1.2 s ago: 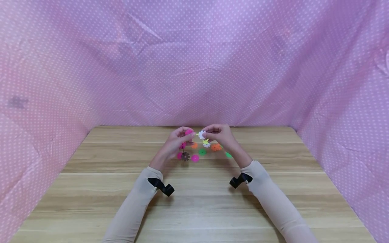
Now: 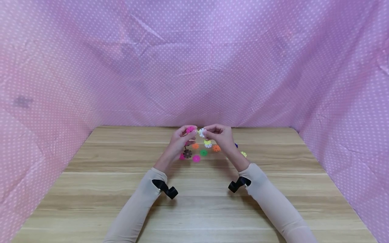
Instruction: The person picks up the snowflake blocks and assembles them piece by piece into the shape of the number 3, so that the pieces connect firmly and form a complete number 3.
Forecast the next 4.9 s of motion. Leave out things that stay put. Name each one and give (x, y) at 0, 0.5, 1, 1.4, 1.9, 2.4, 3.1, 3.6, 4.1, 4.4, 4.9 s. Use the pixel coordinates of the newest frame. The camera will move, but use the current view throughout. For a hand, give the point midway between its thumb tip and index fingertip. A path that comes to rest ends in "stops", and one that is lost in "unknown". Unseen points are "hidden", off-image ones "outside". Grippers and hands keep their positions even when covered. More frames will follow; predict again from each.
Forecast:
multicolored snowflake block chain: (187, 142) (187, 144) (186, 145) (184, 145) (184, 146) (185, 147) (187, 147) (189, 148) (189, 150) (191, 151) (193, 154)
green snowflake block: (230, 155) (230, 155) (230, 155) (230, 155) (230, 156) (226, 157) (205, 132) (205, 133) (204, 134) (203, 135) (203, 137)
right hand: (203, 131) (202, 131) (205, 133) (222, 148) (228, 158) (226, 157) (206, 133) (206, 134) (204, 134) (203, 135) (204, 138)

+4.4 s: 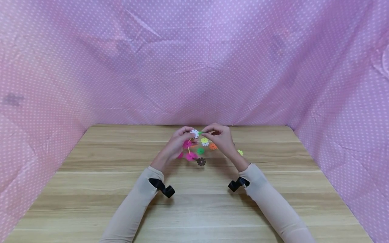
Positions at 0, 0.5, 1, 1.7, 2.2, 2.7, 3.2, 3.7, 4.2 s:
yellow snowflake block: (240, 153) (240, 153) (240, 153) (240, 153) (240, 153) (240, 153) (240, 153) (238, 153) (230, 148)
right hand: (201, 133) (201, 136) (201, 137) (201, 138) (199, 137) (221, 143) (238, 153) (238, 155) (228, 147)

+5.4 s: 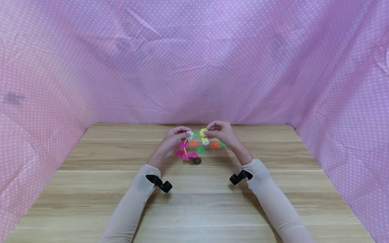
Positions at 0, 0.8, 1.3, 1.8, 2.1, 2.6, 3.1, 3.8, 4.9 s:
white snowflake block: (190, 135) (190, 134) (191, 134) (192, 134) (191, 134) (190, 138) (188, 145) stops
left hand: (189, 133) (193, 135) (194, 135) (194, 136) (195, 135) (197, 139) stops
right hand: (204, 132) (202, 132) (203, 134) (204, 136) (202, 134) (201, 136) (208, 132) (217, 137) (228, 138)

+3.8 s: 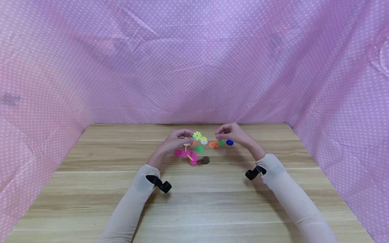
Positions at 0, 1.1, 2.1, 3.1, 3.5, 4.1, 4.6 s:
blue snowflake block: (230, 142) (230, 142) (229, 143) (204, 134) (203, 133) (200, 135) (199, 137)
right hand: (216, 136) (226, 138) (229, 144) (205, 134) (203, 134) (201, 137) (199, 139)

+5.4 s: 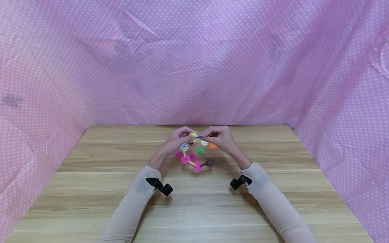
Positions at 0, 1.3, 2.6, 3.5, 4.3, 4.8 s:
green snowflake block: (221, 144) (221, 144) (221, 144) (220, 143) (205, 136) (204, 137)
right hand: (201, 138) (211, 137) (220, 144) (219, 143) (205, 136) (203, 137)

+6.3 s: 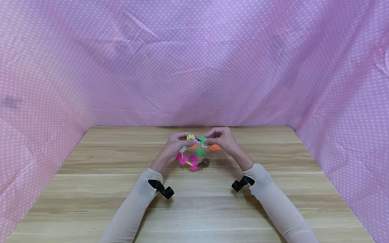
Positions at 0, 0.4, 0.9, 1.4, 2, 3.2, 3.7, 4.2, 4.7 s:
white snowflake block: (183, 148) (183, 149) (184, 149) (184, 148) (182, 149) (179, 153) stops
yellow snowflake block: (191, 138) (191, 138) (191, 138) (191, 137) (190, 138) (187, 142) (186, 142) stops
orange snowflake block: (213, 148) (213, 148) (213, 148) (213, 148) (213, 148) (212, 147) (211, 148) (204, 139) (203, 138)
right hand: (204, 140) (204, 140) (204, 140) (203, 138) (205, 138) (211, 149) (209, 148) (203, 138) (202, 138)

